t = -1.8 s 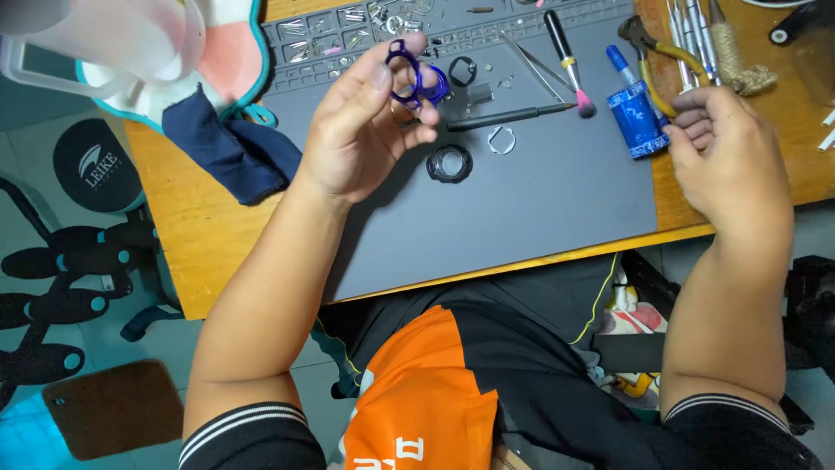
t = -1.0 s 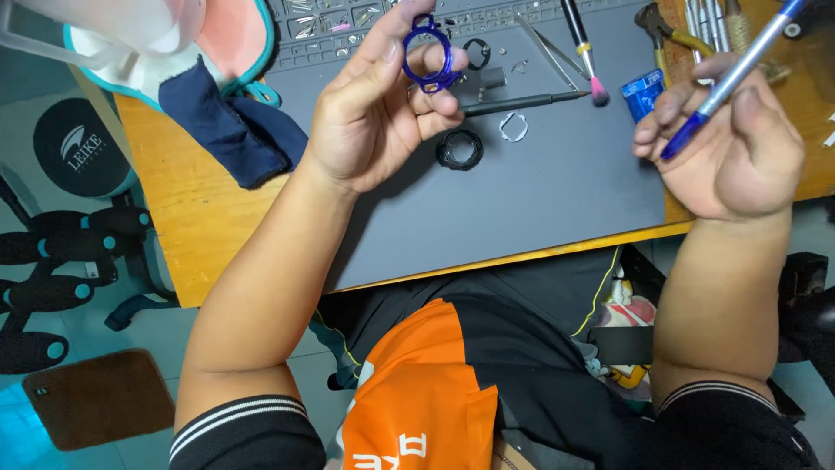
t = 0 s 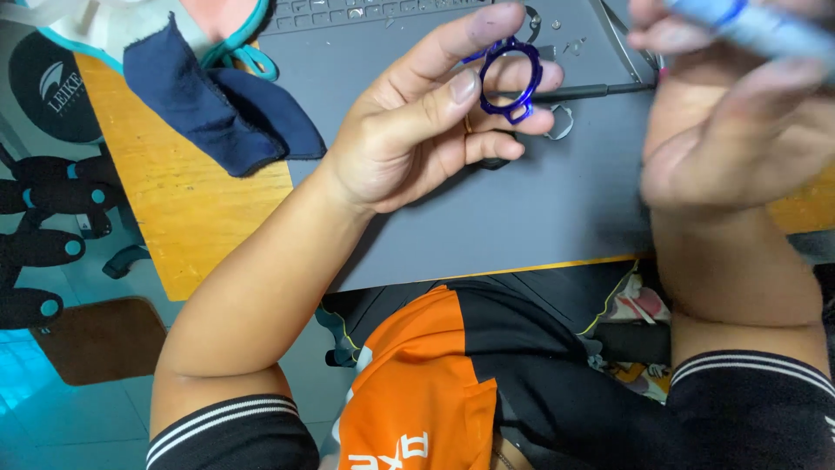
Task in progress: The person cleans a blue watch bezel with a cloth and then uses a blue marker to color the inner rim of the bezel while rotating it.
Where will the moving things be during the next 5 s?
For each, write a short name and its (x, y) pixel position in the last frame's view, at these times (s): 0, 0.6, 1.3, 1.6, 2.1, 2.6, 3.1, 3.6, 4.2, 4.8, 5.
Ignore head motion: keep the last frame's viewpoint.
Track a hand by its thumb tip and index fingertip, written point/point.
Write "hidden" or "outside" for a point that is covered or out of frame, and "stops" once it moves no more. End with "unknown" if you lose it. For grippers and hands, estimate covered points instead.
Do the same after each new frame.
blue watch bezel: (510, 80) (515, 101) (517, 112) (518, 114) (521, 111) (519, 114) (525, 105) (531, 97) (533, 91) (533, 90) (527, 89)
blue and silver marker: (757, 23) (654, 171) (639, 176) (634, 182) (648, 168) (644, 179) (641, 173) (656, 172) (669, 149) stops
blue marker cap: (698, 28) outside stops
left hand: (469, 96)/(512, 17) (478, 91)/(529, 49) (485, 108)/(538, 69) (486, 112)/(534, 70) (488, 109)/(536, 67) (488, 109)/(537, 71) (490, 111)/(530, 62) (503, 125)/(525, 60) (507, 131)/(523, 60) (508, 123)/(530, 50) (499, 107)/(525, 44)
right hand: (803, 72)/outside (582, 175)/(602, 132) (571, 175)/(579, 138) (572, 189)/(574, 148) (579, 157)/(586, 126) (569, 174)/(574, 146) (575, 171)/(575, 137) (581, 163)/(588, 134) (600, 141)/(611, 99) (610, 129)/(617, 98) (607, 137)/(618, 94)

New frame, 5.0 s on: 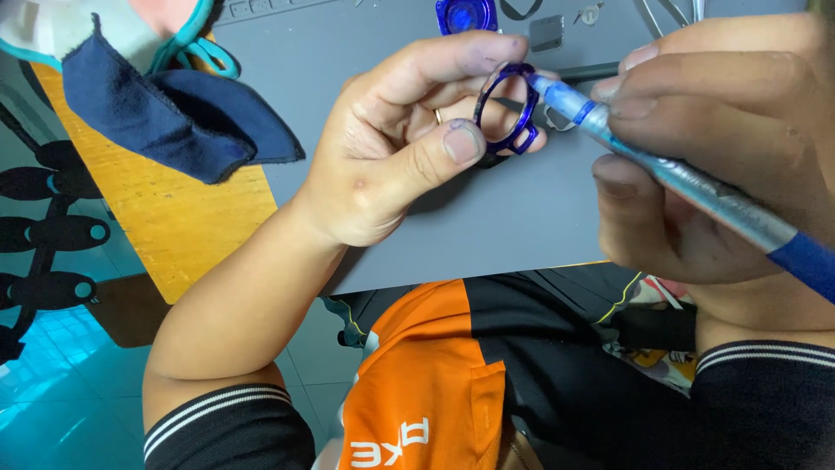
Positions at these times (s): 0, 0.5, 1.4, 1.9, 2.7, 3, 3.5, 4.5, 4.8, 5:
blue and silver marker: (694, 185) (692, 188) (687, 182) (685, 184) (680, 192) (679, 178) (725, 186) (720, 190) (718, 204) (727, 199)
left hand: (469, 135)/(506, 47) (465, 128)/(504, 39) (462, 128)/(496, 40) (460, 131)/(495, 40) (467, 139)/(490, 48) (474, 147)/(504, 57) (477, 153)/(508, 60) (461, 141)/(508, 53) stops
right hand: (611, 165)/(628, 110) (607, 163)/(624, 110) (607, 164)/(620, 112) (611, 167)/(619, 119) (598, 175)/(603, 127) (586, 179)/(590, 132) (604, 191)/(592, 141) (602, 203)/(593, 153) (596, 206)/(590, 157) (600, 195)/(598, 155)

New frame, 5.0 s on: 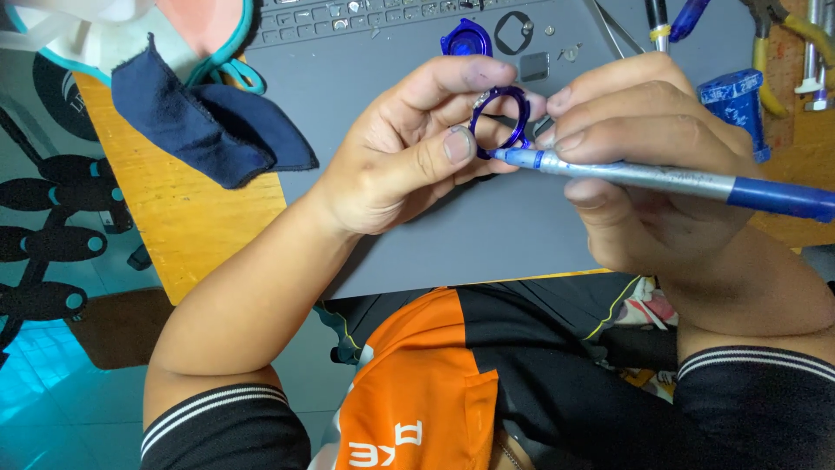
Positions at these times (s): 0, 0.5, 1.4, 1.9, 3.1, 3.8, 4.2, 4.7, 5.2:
blue and silver marker: (668, 179) (672, 171) (680, 159) (670, 160) (669, 173) (663, 170) (661, 181) (660, 180) (657, 193)
left hand: (466, 142)/(503, 75) (466, 134)/(506, 72) (460, 118)/(507, 63) (461, 123)/(513, 70) (461, 125)/(508, 65) (461, 129)/(510, 69) stops
right hand: (574, 178)/(572, 150) (576, 175)/(572, 142) (595, 155)/(605, 107) (596, 153)/(601, 111) (599, 161)/(598, 128) (598, 162)/(599, 128) (587, 173)/(586, 145) (587, 171)/(590, 139) (575, 189)/(576, 150)

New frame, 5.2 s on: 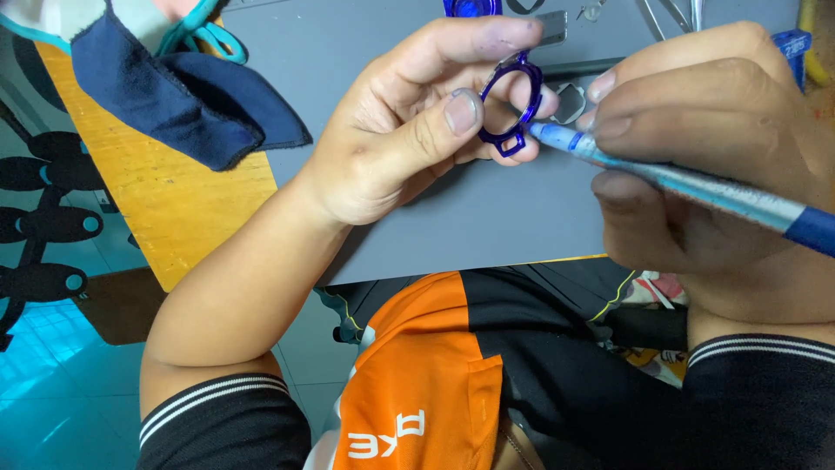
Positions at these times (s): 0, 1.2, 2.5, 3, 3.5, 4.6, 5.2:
blue watch bezel: (510, 103) (513, 99) (516, 100) (519, 97) (522, 98) (526, 104) (528, 109)
blue and silver marker: (702, 187) (685, 191) (684, 187) (693, 173) (695, 168) (679, 159) (687, 159)
left hand: (473, 112)/(526, 32) (476, 114)/(527, 34) (477, 117)/(526, 38) (477, 117)/(526, 38) (487, 119)/(531, 36) (485, 124)/(531, 53) (488, 129)/(541, 45)
right hand: (602, 180)/(603, 133) (584, 190)/(588, 136) (596, 180)/(596, 138) (603, 164)/(605, 126) (600, 162)/(604, 124) (607, 163)/(599, 129) (603, 173)/(593, 126)

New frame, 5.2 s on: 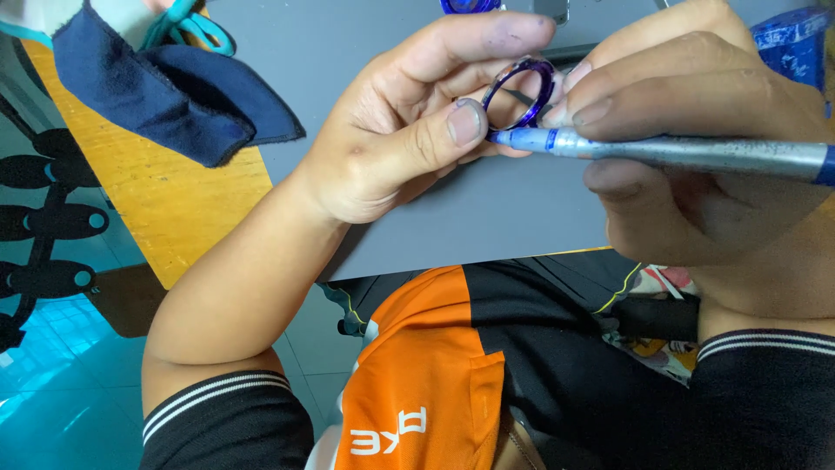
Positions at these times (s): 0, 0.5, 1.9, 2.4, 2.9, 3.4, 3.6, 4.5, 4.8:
blue watch bezel: (518, 99) (518, 122) (517, 129) (514, 126) (512, 121) (512, 117) stops
blue and silver marker: (685, 151) (689, 168) (676, 174) (686, 190) (691, 185) (696, 172) (700, 170) (683, 186) (689, 170)
left hand: (475, 121)/(532, 29) (470, 136)/(541, 58) (472, 131)/(543, 69) (469, 133)/(537, 67) (468, 126)/(535, 60) stops
right hand: (595, 168)/(586, 117) (594, 179)/(586, 135) (603, 187)/(601, 136) (611, 166)/(613, 131) (630, 158)/(633, 120) (649, 153)/(644, 113) (646, 155)/(661, 114) (607, 170)/(612, 133) (624, 154)/(631, 109)

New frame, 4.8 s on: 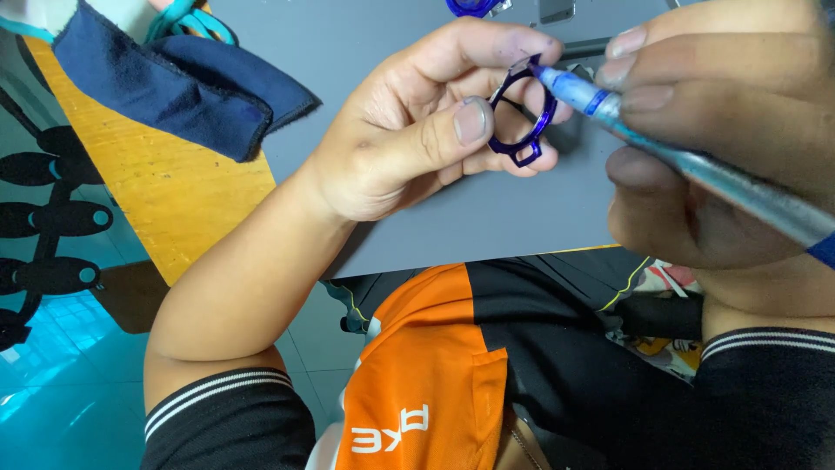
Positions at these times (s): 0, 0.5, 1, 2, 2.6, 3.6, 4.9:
blue watch bezel: (522, 111) (524, 110) (528, 115) (515, 126) (516, 128) (519, 135) (513, 127)
blue and silver marker: (698, 164) (697, 180) (691, 187) (685, 183) (692, 178) (688, 192) (703, 183)
left hand: (481, 127)/(539, 50) (485, 130)/(538, 49) (487, 126)/(542, 57) (470, 114)/(545, 71) (473, 114)/(544, 72) (478, 122)/(546, 81) (473, 122)/(488, 68)
right hand: (631, 148)/(639, 103) (623, 162)/(630, 122) (609, 179)/(618, 137) (603, 167)/(608, 131) (609, 169)/(617, 118) (609, 188)/(621, 133) (642, 154)/(646, 121)

